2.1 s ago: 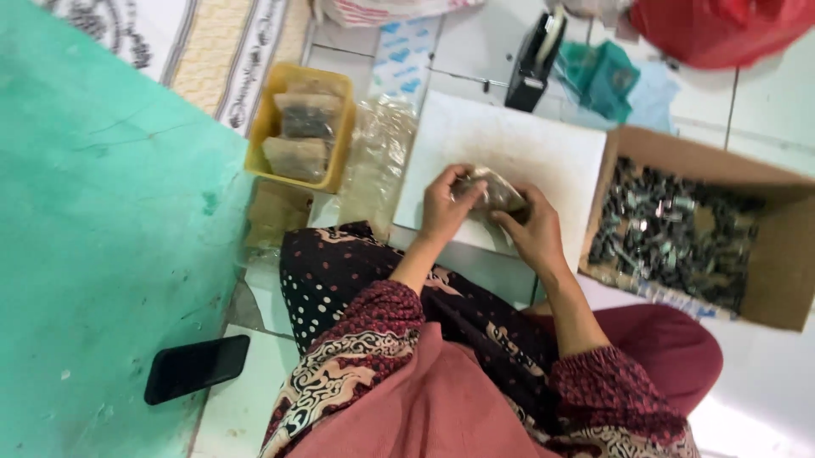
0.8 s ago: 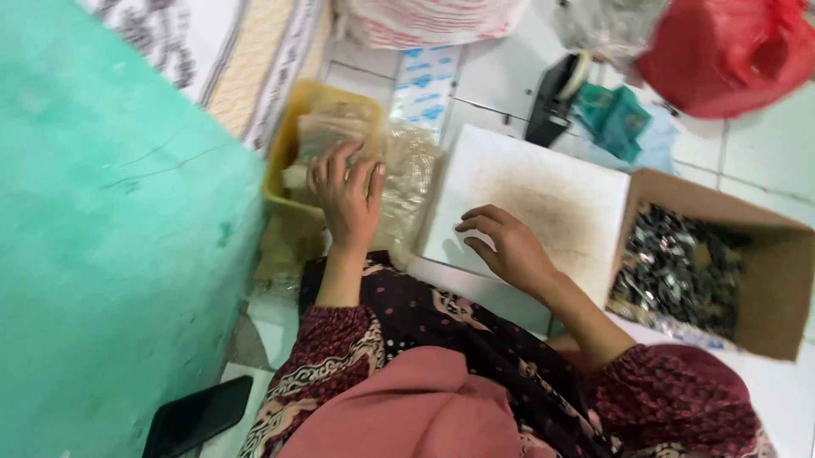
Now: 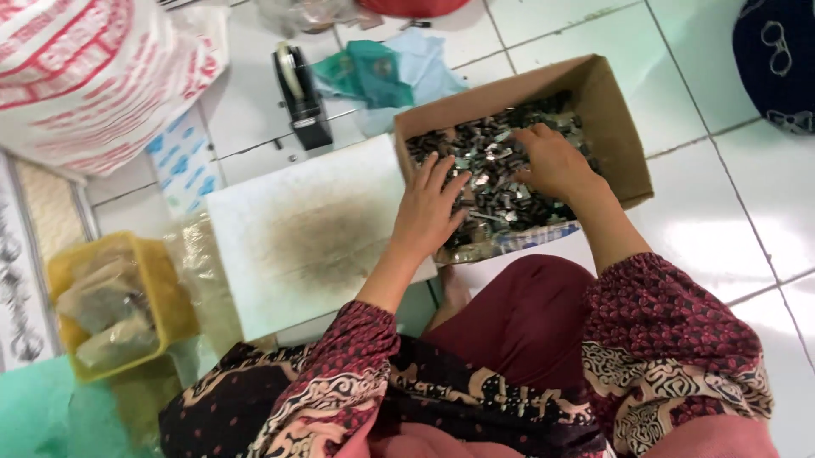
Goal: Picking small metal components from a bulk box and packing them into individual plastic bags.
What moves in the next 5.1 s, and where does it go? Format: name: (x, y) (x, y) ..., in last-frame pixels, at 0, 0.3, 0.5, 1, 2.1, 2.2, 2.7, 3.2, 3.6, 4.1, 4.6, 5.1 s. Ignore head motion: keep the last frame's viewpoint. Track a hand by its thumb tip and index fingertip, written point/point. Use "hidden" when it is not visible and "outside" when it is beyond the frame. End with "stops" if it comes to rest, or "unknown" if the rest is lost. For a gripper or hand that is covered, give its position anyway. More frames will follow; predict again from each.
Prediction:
bunch of small black cylindrical parts: hidden hidden hidden hidden hidden hidden hidden hidden (501, 151) (504, 150) (464, 135) (318, 249)
left hand: (463, 208)/(468, 175) (468, 196)/(466, 163) (456, 195)/(463, 177) (446, 185)/(448, 194) (451, 239)/(452, 211) (450, 230)/(446, 219) (461, 207)/(461, 203) (472, 187)/(467, 168) (464, 171)/(464, 161) (463, 168)/(464, 159) (412, 180)/(415, 169) (298, 249)/(293, 217)
right hand: (516, 181)/(516, 136) (514, 171)/(503, 140) (494, 166)/(486, 127) (527, 186)/(531, 179) (479, 196)/(473, 179) (481, 197)/(473, 183) (487, 179)/(483, 171) (503, 128)/(492, 136) (504, 145)/(493, 135) (506, 144)/(485, 131) (460, 150)/(451, 131) (329, 248)/(307, 216)

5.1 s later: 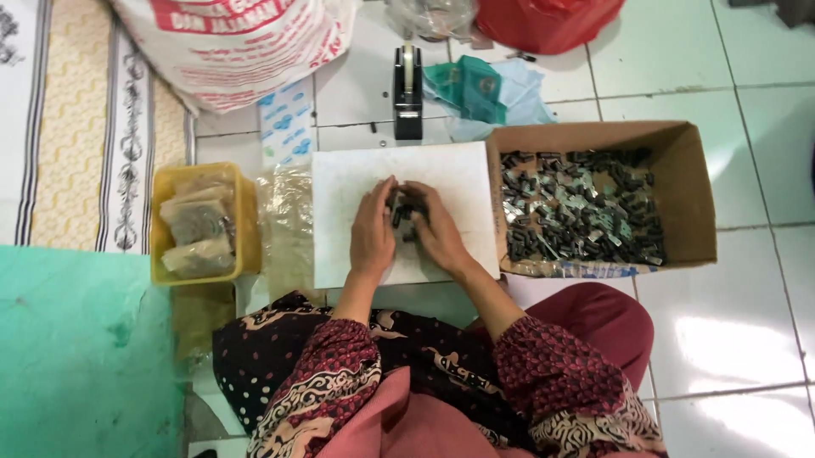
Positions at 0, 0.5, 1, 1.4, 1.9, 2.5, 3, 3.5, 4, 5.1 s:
left hand: (384, 207)/(392, 176) (380, 206)/(390, 174) (387, 200)/(398, 181) (411, 217)/(412, 189) (411, 212)/(411, 200) (425, 220)/(408, 175) (527, 201)/(538, 182) (516, 187)/(512, 193) (564, 148)/(567, 139) (517, 130)/(530, 131)
right hand: (415, 213)/(407, 178) (414, 218)/(408, 179) (410, 246)/(410, 233) (416, 216)/(419, 205) (427, 218)/(425, 209) (549, 191)/(549, 183) (528, 192)/(514, 177) (546, 186)/(536, 183) (596, 142)/(579, 140) (572, 142)/(565, 140)

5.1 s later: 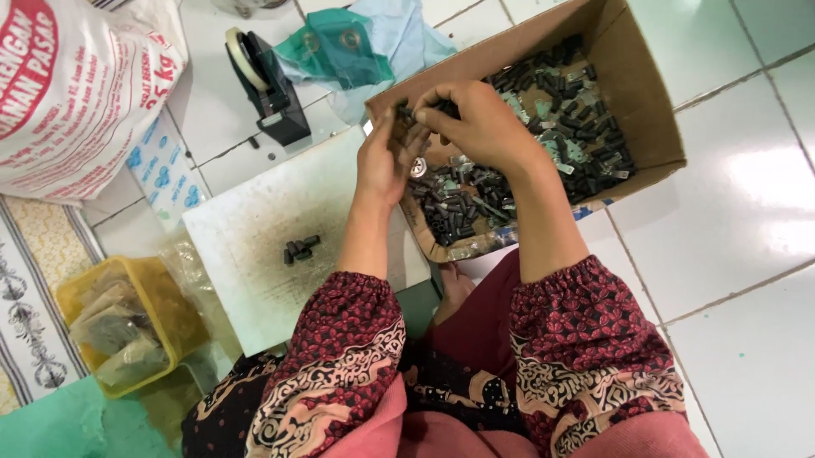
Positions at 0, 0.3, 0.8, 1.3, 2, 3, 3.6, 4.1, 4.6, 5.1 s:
bunch of small black cylindrical parts: (301, 248) (301, 248) (301, 248) (301, 248) (301, 248) (301, 248) (312, 232) (304, 229) stops
bunch of small black cylindrical parts: (410, 121) (415, 126) (412, 129) (410, 132) (373, 200) (324, 241) hidden hidden hidden hidden
left hand: (387, 113)/(406, 105) (393, 120)/(416, 115) (383, 132)/(410, 116) (386, 134)/(405, 117) (366, 196)/(367, 170) (304, 231)/(313, 228) (298, 224)/(315, 213) (286, 223)/(288, 201) (277, 223)/(283, 199) (269, 230)/(272, 199)
right hand: (425, 121)/(421, 119) (433, 120)/(409, 111) (429, 130)/(403, 115) (423, 154)/(399, 124) (378, 206)/(372, 191) (353, 197)/(350, 188) (333, 232)/(329, 225) (327, 224)/(317, 209) (327, 226)/(319, 207) (330, 243)/(316, 210)

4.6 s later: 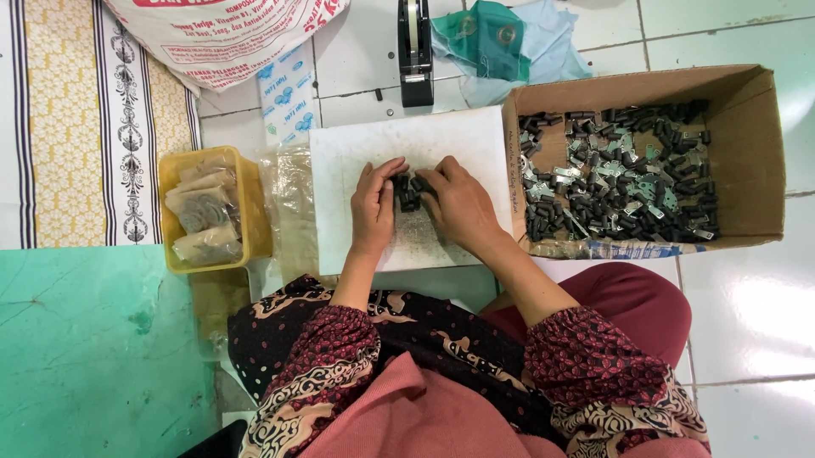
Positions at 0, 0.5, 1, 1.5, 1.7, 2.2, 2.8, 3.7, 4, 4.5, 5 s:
bunch of small black cylindrical parts: hidden hidden hidden hidden hidden hidden hidden hidden (580, 165) (563, 161) (568, 160)
left hand: (388, 176)/(403, 156) (383, 179)/(394, 153) (373, 195)/(383, 157) (363, 195)/(366, 157) (365, 196)/(365, 160) (343, 198)/(346, 165) (589, 189)/(605, 162) (579, 169)/(589, 166) (582, 170)/(597, 152) (572, 169)/(576, 139) (579, 169)/(586, 141)
right hand: (425, 196)/(423, 177) (420, 213)/(418, 178) (418, 214)/(418, 178) (419, 213)/(418, 177) (417, 212)/(416, 178) (420, 214)/(420, 171) (609, 141)/(611, 123) (649, 171)/(651, 153) (632, 163)/(632, 156) (603, 174)/(613, 162) (583, 161)/(587, 162)

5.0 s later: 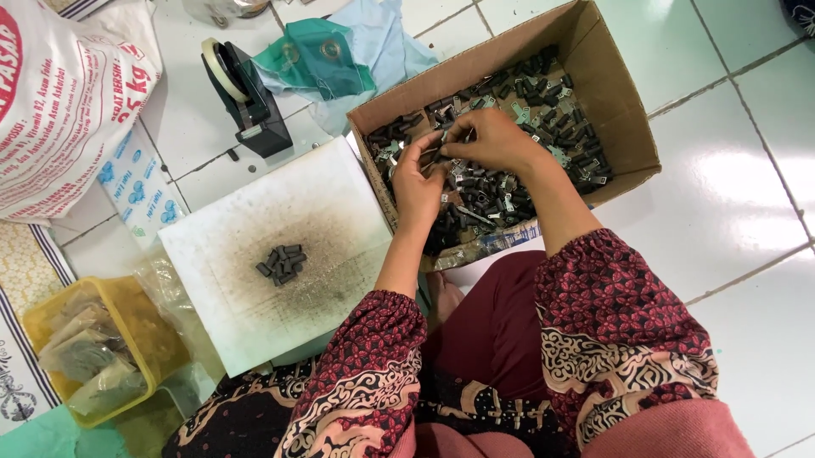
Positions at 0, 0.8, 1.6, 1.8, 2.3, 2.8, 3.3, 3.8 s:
left hand: (446, 161)/(439, 132) (451, 158)/(455, 138) (462, 185)/(442, 173) (462, 159)/(450, 160) (443, 148)/(443, 149) (441, 151)/(449, 154) (445, 142)/(447, 145) (447, 143)/(449, 131)
right hand: (445, 153)/(452, 150) (493, 108)/(493, 111) (482, 165)/(491, 144) (478, 169)/(474, 156) (463, 160)/(462, 149) (458, 158)/(457, 147) (475, 112)/(479, 126) (491, 139)/(503, 132)

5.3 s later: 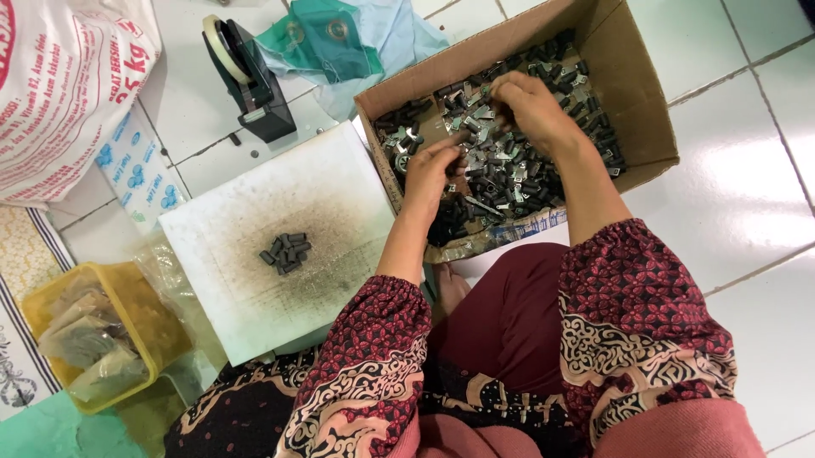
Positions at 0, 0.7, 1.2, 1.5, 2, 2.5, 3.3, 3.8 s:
bunch of small black cylindrical parts: (285, 252) (285, 252) (285, 252) (285, 252) (285, 252) (292, 242) stops
bunch of small black cylindrical parts: (450, 163) (443, 157) (448, 169) (341, 248) (302, 243) hidden hidden hidden
left hand: (456, 151)/(465, 135) (435, 140)/(442, 132) (446, 157)/(457, 132) (351, 239)/(375, 223) (324, 262)/(326, 267) (321, 255)/(254, 218) (268, 251)/(251, 225) (284, 249)/(248, 226)
right hand: (501, 91)/(488, 95) (489, 116)/(487, 109) (471, 123)/(476, 116) (400, 159)/(401, 141) (302, 226)/(299, 216) (311, 239)/(277, 224) (314, 233)/(295, 217) (312, 235)/(297, 213)

